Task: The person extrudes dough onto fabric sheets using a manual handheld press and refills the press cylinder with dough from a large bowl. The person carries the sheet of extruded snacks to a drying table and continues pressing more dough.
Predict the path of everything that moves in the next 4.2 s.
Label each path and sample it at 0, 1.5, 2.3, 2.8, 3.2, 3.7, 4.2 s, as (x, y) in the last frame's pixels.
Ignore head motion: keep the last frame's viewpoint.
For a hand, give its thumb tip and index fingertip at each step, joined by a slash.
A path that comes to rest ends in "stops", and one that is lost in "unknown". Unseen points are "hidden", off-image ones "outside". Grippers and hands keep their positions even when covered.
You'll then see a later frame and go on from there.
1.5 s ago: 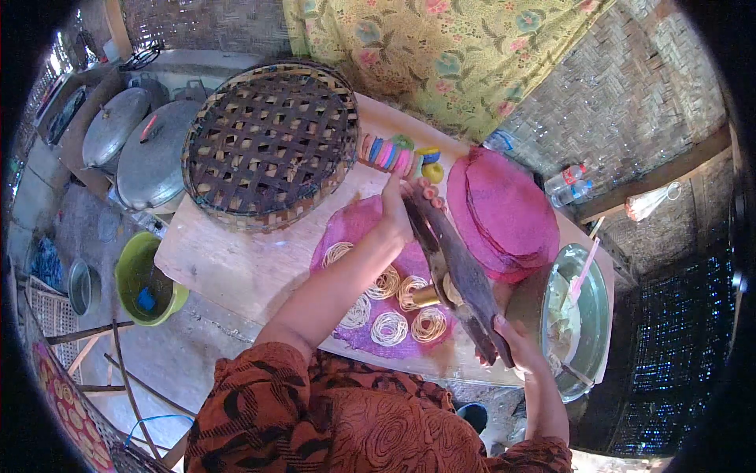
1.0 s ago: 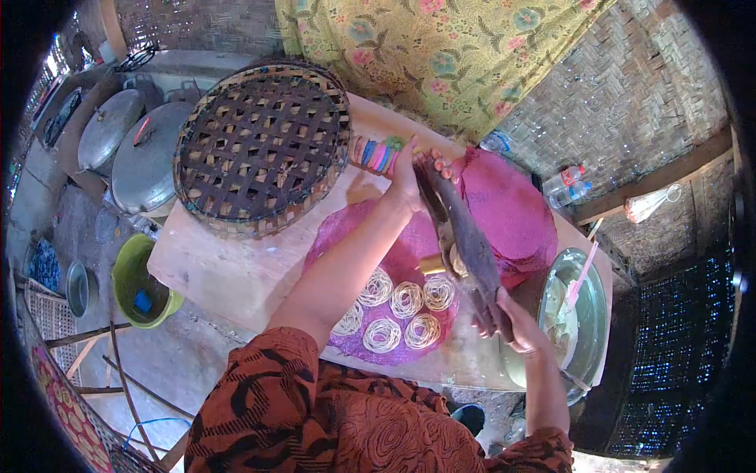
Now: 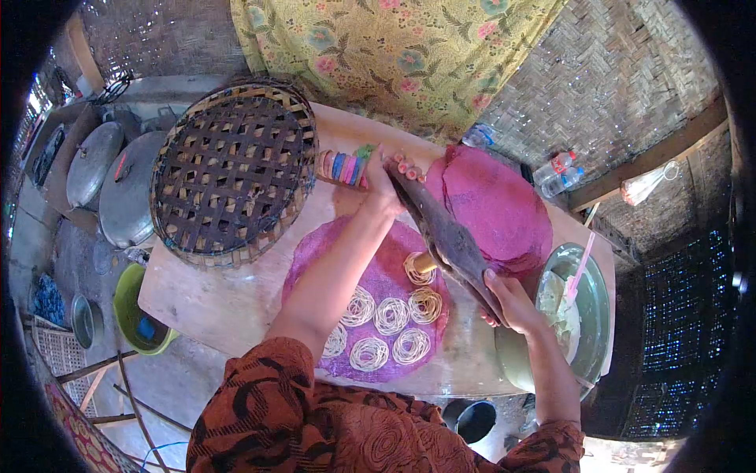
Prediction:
wooden press handle with plunger: (450, 240) (401, 243) (397, 261) (438, 448) (660, 429) (648, 357) (419, 384)
wooden press handle with brass cylinder: (435, 254) (387, 261) (374, 305) (426, 359) (514, 364) (673, 423) (378, 440)
flat dough knife: (576, 382) (576, 382) (576, 382) (576, 382) (575, 375) (574, 367) (572, 359)
left hand: (384, 144)/(395, 160) (325, 144)/(328, 164) (315, 277)/(347, 205) (464, 403)/(480, 383) (512, 382)/(531, 358) (667, 408)/(695, 370) (423, 387)/(380, 368)
right hand: (491, 273)/(485, 302) (447, 270)/(453, 305) (493, 316)/(473, 338) (454, 462)/(448, 414) (688, 388)/(708, 362) (584, 372)/(587, 363) (578, 365)/(572, 354)

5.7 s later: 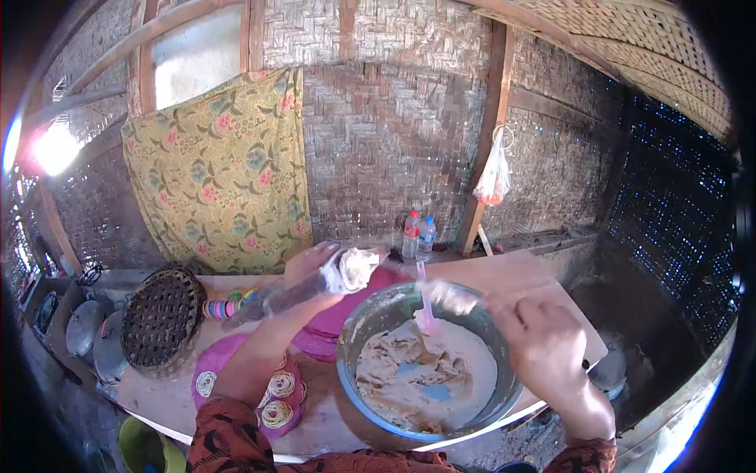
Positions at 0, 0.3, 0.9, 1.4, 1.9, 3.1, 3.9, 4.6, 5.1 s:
wooden press handle with plunger: (262, 306) (296, 303) (304, 315) (309, 318) (300, 308) (166, 336) (159, 270) (209, 279) (206, 285)
wooden press handle with brass cylinder: (348, 271) (400, 301) (405, 315) (393, 262) (385, 253) (170, 366) (159, 301) (200, 292) (196, 296)
flat dough knife: (470, 300) (432, 309) (436, 324) (432, 319) (434, 329) (467, 403) stops
left hand: (360, 280)/(355, 254) (393, 292)/(389, 268) (398, 314)/(393, 290) (404, 270)/(397, 253) (388, 257)/(383, 240) (209, 398)/(217, 376) (157, 229)/(184, 219) (200, 260)/(210, 255) (197, 269)/(206, 263)
right hand: (506, 334)/(487, 304) (475, 334)/(452, 309) (476, 352)/(458, 327) (452, 356)/(447, 318) (462, 365)/(454, 337) (202, 391)/(210, 327) (227, 311)/(218, 346) (239, 298)/(251, 319) (233, 304)/(242, 326)

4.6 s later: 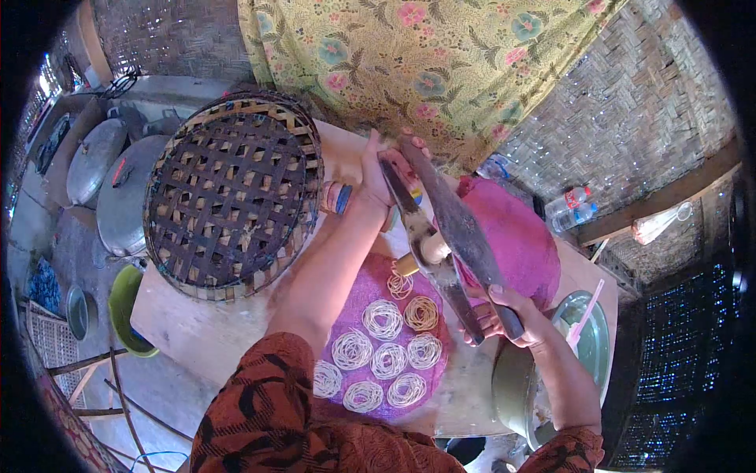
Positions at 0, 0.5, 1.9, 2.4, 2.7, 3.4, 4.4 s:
wooden press handle with plunger: (463, 236) (449, 240) (409, 247) (401, 250) (439, 229) (486, 267) (491, 278)
wooden press handle with brass cylinder: (428, 254) (419, 258) (382, 269) (381, 271) (404, 233) (505, 272) (510, 277)
round pink fabric sheet: (376, 339) (376, 339) (376, 339) (376, 339) (376, 339) (365, 344) (354, 376)
left hand: (377, 128)/(407, 133) (355, 136)/(389, 140) (257, 154)/(286, 165) (299, 158)/(317, 175) (310, 83)/(337, 101) (277, 340)/(274, 331) (276, 412)/(265, 402)
right hand: (495, 287)/(466, 296) (483, 295)/(459, 314) (432, 321)/(424, 330) (417, 312)/(414, 326) (438, 325)/(433, 298) (493, 328)/(517, 324) (458, 378)/(452, 374)

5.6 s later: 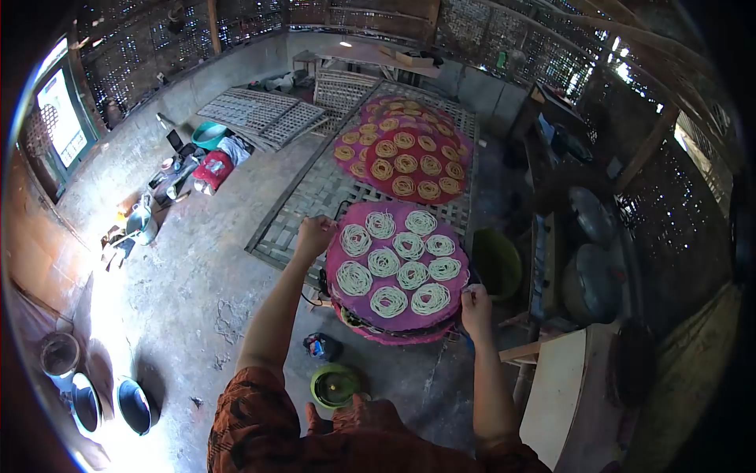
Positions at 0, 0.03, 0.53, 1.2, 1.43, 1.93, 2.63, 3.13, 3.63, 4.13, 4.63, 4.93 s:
green plastic ring: (629, 430) (629, 430) (629, 430) (629, 430) (629, 430) (629, 430) (630, 396) (419, 324) (325, 259) (338, 257) stops
blue plastic ring: (624, 448) (624, 448) (624, 448) (624, 448) (624, 448) (627, 432) (630, 397) (456, 261) (398, 205) stops
yellow plastic ring: (626, 445) (626, 445) (626, 445) (626, 445) (626, 445) (635, 434) (633, 399) (470, 259) (404, 199) (460, 288) (459, 298) (459, 298)
left hand: (336, 226)/(331, 225) (337, 226)/(331, 225) (337, 233)/(330, 233) (520, 272)/(504, 256) (592, 302)/(589, 285) (639, 336)/(642, 326) (614, 390)/(616, 381) (412, 319)/(413, 311) (318, 252)/(313, 253) (326, 249)/(319, 247) (357, 232)/(343, 218) (567, 294)/(564, 280)
right hand: (466, 291)/(466, 293) (466, 291)/(467, 294) (464, 301)/(468, 302) (597, 433)/(596, 433) (620, 455)/(617, 457) (633, 437)/(631, 441) (635, 398)/(637, 396) (480, 251)/(482, 247) (414, 200)/(418, 198) (466, 280)/(468, 277) (535, 314)/(539, 308) (589, 414)/(592, 412)

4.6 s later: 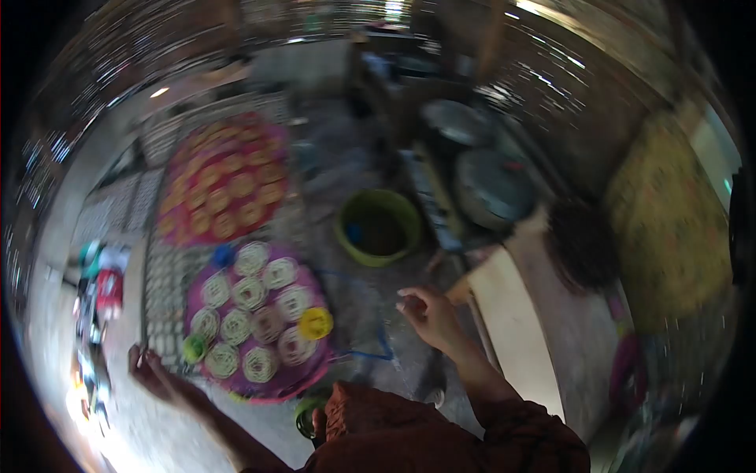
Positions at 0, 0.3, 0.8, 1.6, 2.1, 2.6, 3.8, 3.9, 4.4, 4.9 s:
dark woven bamboo tray: (581, 245) (581, 245) (587, 249) (584, 246) (485, 248) (251, 322) (270, 334) (292, 337) (525, 342) hidden
left hand: (151, 356)/(140, 347) (400, 305)/(383, 288) (595, 266)/(593, 251) (598, 259)/(593, 238) (507, 267)/(496, 238) (270, 329)/(240, 310) (250, 315)/(224, 304) (272, 297)/(241, 280) (567, 285)/(571, 273) (627, 369)/(626, 369)
right hand: (404, 307)/(407, 295) (554, 350)/(557, 343) (621, 403)/(621, 403) (615, 373)/(614, 374) (615, 358)/(613, 355) (569, 332)/(568, 328) (566, 347)/(564, 344) (568, 353)/(567, 348) (619, 383)/(630, 382) (641, 380)/(644, 387)

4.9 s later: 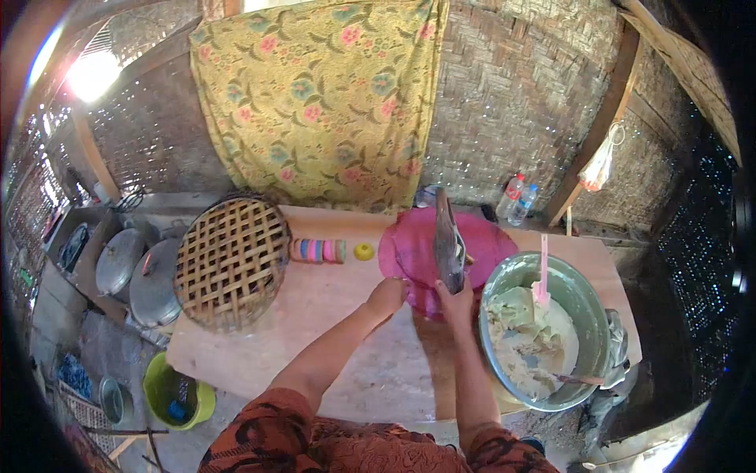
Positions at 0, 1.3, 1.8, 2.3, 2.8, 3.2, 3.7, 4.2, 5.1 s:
wooden press handle with plunger: (445, 246) (368, 333) (387, 353) (383, 349) (384, 357) (384, 344) (408, 343) (412, 346) (381, 334)
wooden press handle with brass cylinder: (459, 251) (333, 357) (372, 368) (368, 363) (371, 369) (369, 356) (395, 355) (398, 356) (383, 357)
round pink fabric sheet: (431, 254) (356, 335) stops
left hand: (407, 292)/(408, 289) (264, 261)/(318, 247) (326, 292)/(347, 303) (318, 282)/(338, 295) (321, 291)/(338, 305) (319, 270)/(337, 290) (348, 270)/(365, 287) (351, 275)/(367, 293) (403, 364)/(415, 342)
right hand: (439, 284)/(460, 272) (452, 387)/(403, 382) (420, 369)/(415, 395) (423, 370)/(422, 398) (417, 376)/(419, 398) (426, 362)/(419, 391) (445, 356)/(447, 388) (446, 359)/(452, 388) (437, 341)/(450, 333)

